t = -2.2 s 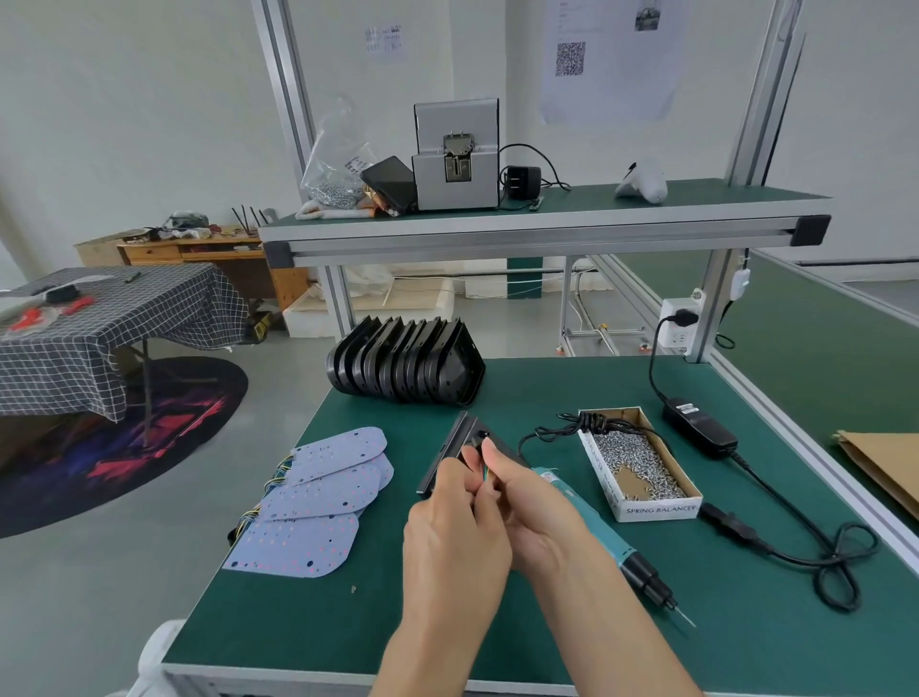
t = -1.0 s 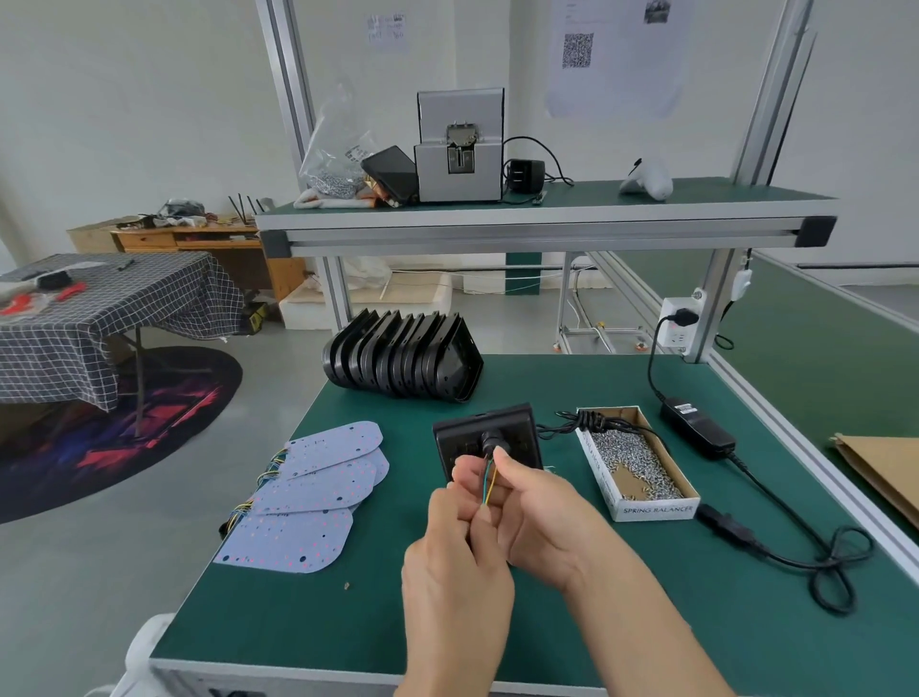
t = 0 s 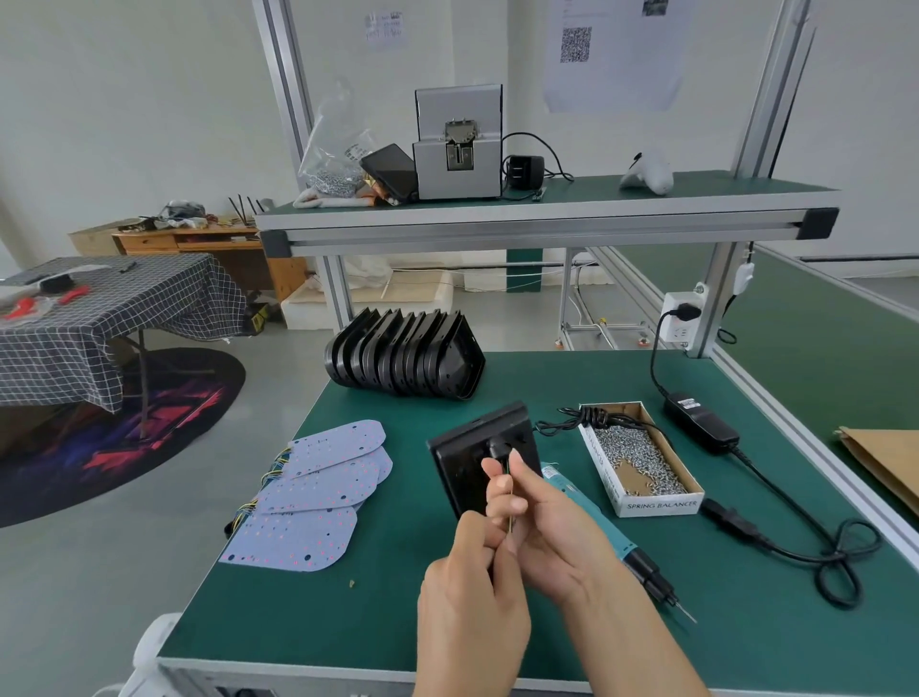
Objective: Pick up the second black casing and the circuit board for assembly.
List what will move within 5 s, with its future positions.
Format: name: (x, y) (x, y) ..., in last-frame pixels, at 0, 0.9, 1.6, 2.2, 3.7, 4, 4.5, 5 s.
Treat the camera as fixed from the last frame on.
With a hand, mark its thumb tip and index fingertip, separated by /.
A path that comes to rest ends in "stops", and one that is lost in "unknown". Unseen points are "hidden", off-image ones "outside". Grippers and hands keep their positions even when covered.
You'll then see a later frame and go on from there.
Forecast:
black casing with white circuit board: (482, 457) (507, 462) (523, 499) (519, 507) (532, 517) (535, 510) (543, 515) (552, 523)
left hand: (504, 544)/(502, 562) (498, 534)/(491, 552) (490, 460)/(487, 483) (483, 465)/(487, 457) (509, 467)/(511, 435) (504, 459)/(502, 444) (517, 473)/(528, 442) (526, 474)/(528, 424)
right hand: (506, 454)/(477, 467) (515, 454)/(480, 468) (572, 479)/(564, 474) (505, 452)/(489, 413) (540, 426)/(512, 394) (534, 442)/(513, 388) (544, 475)/(514, 397) (576, 430)/(539, 393)

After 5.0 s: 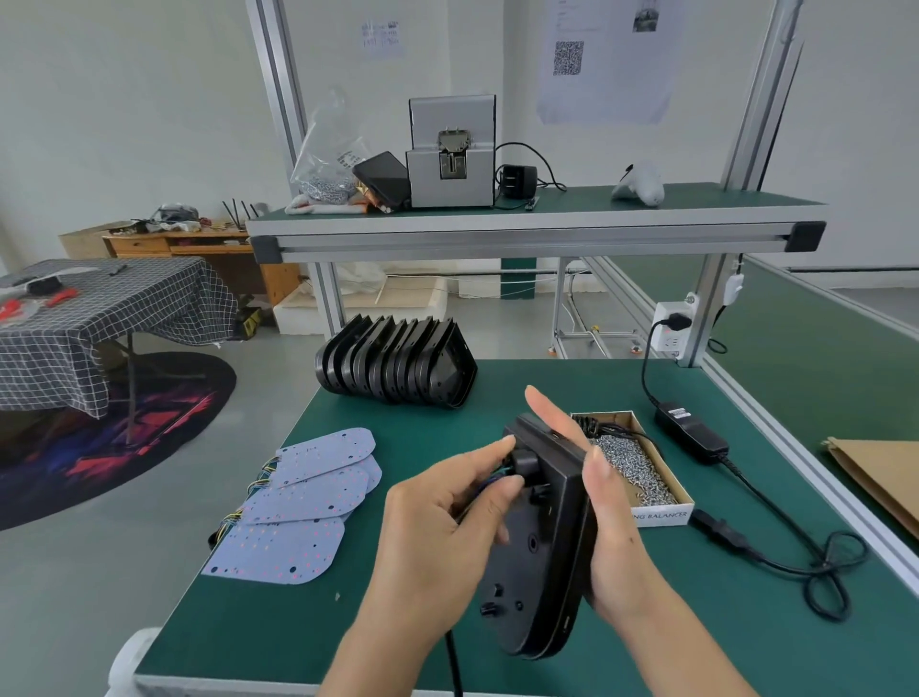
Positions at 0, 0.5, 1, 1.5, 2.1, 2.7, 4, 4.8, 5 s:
black casing with white circuit board: (540, 537) (545, 554) (545, 560) (549, 537) (556, 548) (555, 558) (527, 540) (542, 547) (521, 506)
left hand: (514, 487)/(517, 436) (516, 495)/(523, 456) (523, 501)/(528, 451) (520, 506)/(508, 453) (525, 513)/(506, 500) (517, 528)/(513, 494) (476, 515)/(482, 548) (554, 582)/(548, 522) (479, 529)/(493, 487)
right hand: (565, 442)/(528, 403) (553, 462)/(515, 420) (557, 469)/(518, 422) (539, 476)/(512, 415) (548, 481)/(510, 425) (544, 477)/(498, 433) (461, 534)/(478, 419) (503, 421)/(535, 397) (531, 440)/(575, 381)

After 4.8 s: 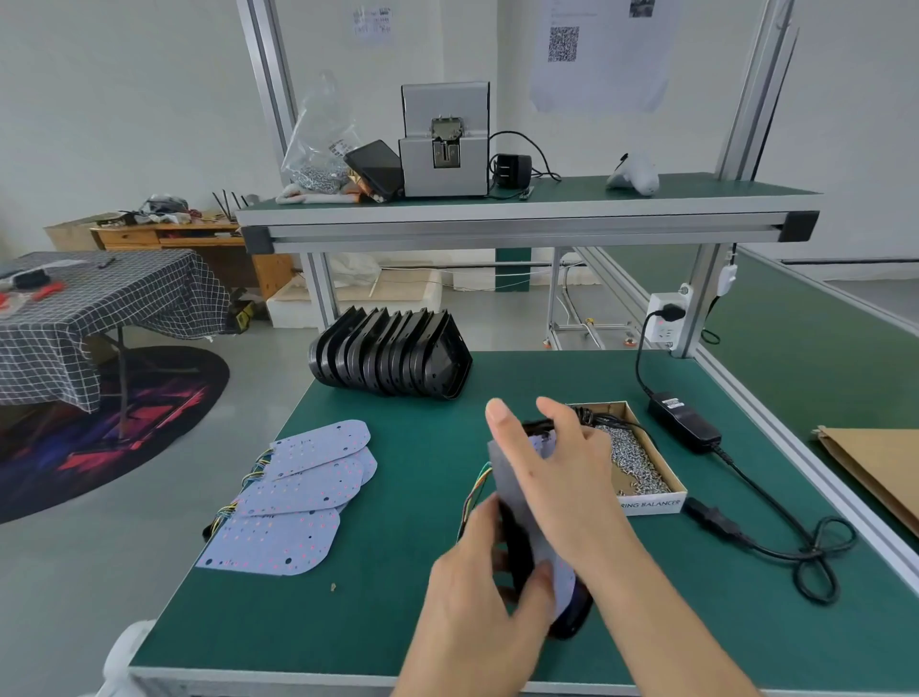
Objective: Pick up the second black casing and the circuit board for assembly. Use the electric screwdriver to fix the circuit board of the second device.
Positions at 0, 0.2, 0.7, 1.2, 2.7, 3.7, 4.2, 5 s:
black casing with white circuit board: (537, 535) (516, 495) (528, 451) (532, 474) (503, 527) (508, 538) (505, 546) (543, 530)
teal electric screwdriver: hidden hidden hidden hidden hidden hidden (558, 499) (712, 472)
left hand: (548, 569)/(543, 511) (474, 518)/(488, 477) (497, 460)/(493, 439) (496, 456)/(496, 457) (485, 527)/(484, 524) (485, 534)/(486, 535) (477, 535)/(468, 558) (513, 507)/(501, 524)
right hand: (498, 410)/(530, 387) (526, 429)/(570, 370) (550, 464)/(555, 429) (552, 485)/(559, 454) (528, 531)/(529, 529) (526, 530)/(535, 551) (557, 522)/(582, 515) (685, 445)/(671, 449)

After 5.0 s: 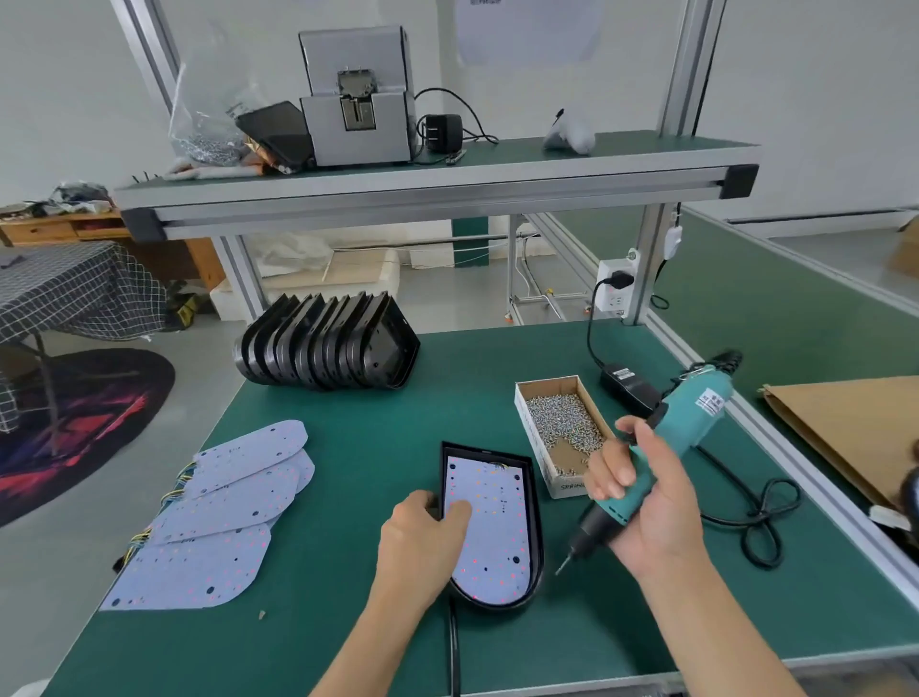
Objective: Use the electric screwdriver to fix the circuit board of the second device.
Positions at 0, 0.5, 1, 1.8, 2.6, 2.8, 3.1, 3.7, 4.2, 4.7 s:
teal electric screwdriver: (658, 451) (659, 476) (660, 485) (660, 488) (671, 459) (659, 457) (659, 464) (671, 475) (672, 477) (642, 480)
small silver screw: hidden hidden hidden hidden hidden hidden (501, 518) (515, 523) (525, 529) (499, 552)
left hand: (459, 503)/(446, 523) (562, 446)/(560, 448) (567, 445)/(566, 447) (567, 451)/(565, 461) (482, 493)/(488, 524) (476, 500)/(492, 529) (483, 495)/(502, 532) (504, 512)/(511, 537) (515, 526)/(514, 527) (459, 500)/(431, 503)
right hand: (629, 425)/(616, 430) (654, 440)/(627, 444) (650, 447)/(624, 454) (647, 449)/(626, 458) (698, 408)/(654, 405) (678, 404)/(649, 408) (669, 412)/(645, 420) (677, 420)/(654, 429) (679, 425)/(655, 433) (626, 439)/(606, 451)

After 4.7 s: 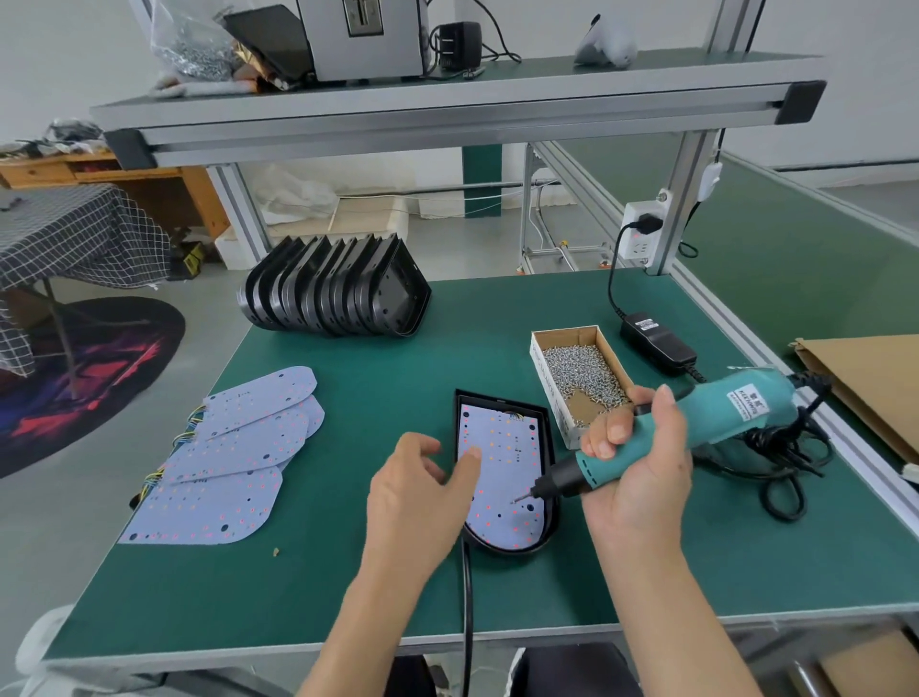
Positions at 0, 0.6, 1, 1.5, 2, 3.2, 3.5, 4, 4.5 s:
teal electric screwdriver: (669, 431) (649, 430) (644, 430) (636, 425) (628, 425) (695, 458) (702, 469) (700, 468) (695, 468)
left hand: (472, 448)/(442, 450) (486, 476)/(459, 481) (484, 473)/(458, 480) (482, 474)/(460, 481) (481, 475)/(458, 483) (502, 402)/(497, 403) (593, 388)/(594, 390) (590, 400)/(592, 393) (583, 393)/(582, 393)
right hand: (654, 388)/(632, 400) (605, 395)/(588, 406) (592, 402)/(585, 412) (581, 394)/(583, 414) (571, 398)/(576, 413) (687, 414)/(661, 426) (712, 425)/(681, 433) (709, 424)/(677, 433) (700, 423)/(671, 432)

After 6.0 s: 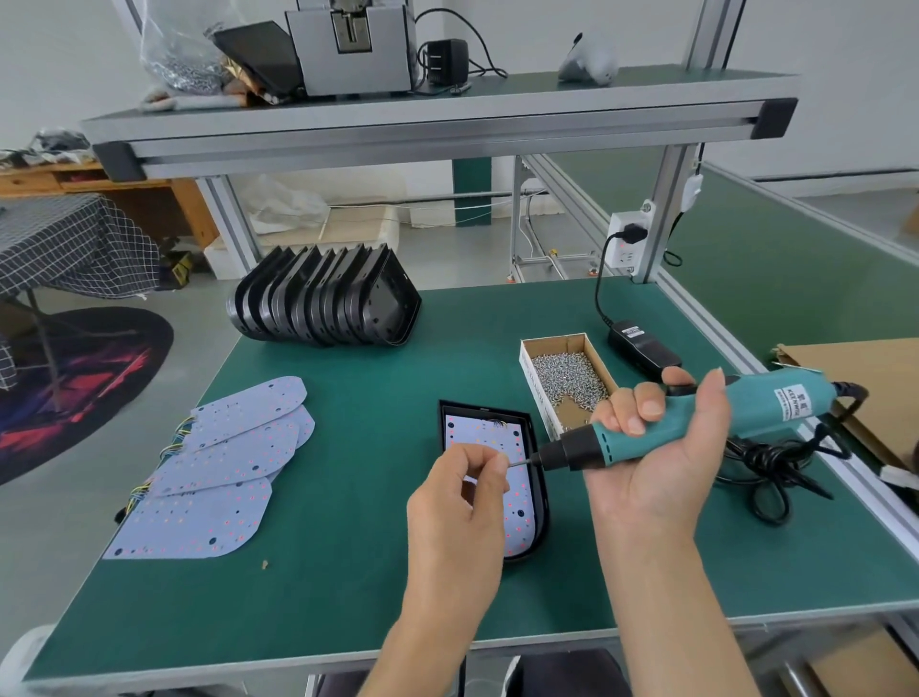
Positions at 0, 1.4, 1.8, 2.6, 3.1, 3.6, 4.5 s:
teal electric screwdriver: (686, 418) (681, 424) (682, 420) (617, 377) (598, 370) (607, 362) (599, 353)
small silver screw: (508, 466) (501, 468) (503, 469) (471, 427) (460, 428) stops
left hand: (494, 454)/(506, 464) (480, 454)/(502, 479) (483, 454)/(497, 483) (465, 454)/(442, 465) (466, 461)/(446, 473) (469, 454)/(447, 468) (466, 452)/(446, 470)
right hand: (703, 369)/(668, 380) (691, 375)/(666, 379) (689, 370)/(655, 383) (613, 336)/(588, 353) (581, 333)/(560, 350) (585, 329)/(562, 342) (558, 322)/(543, 353)

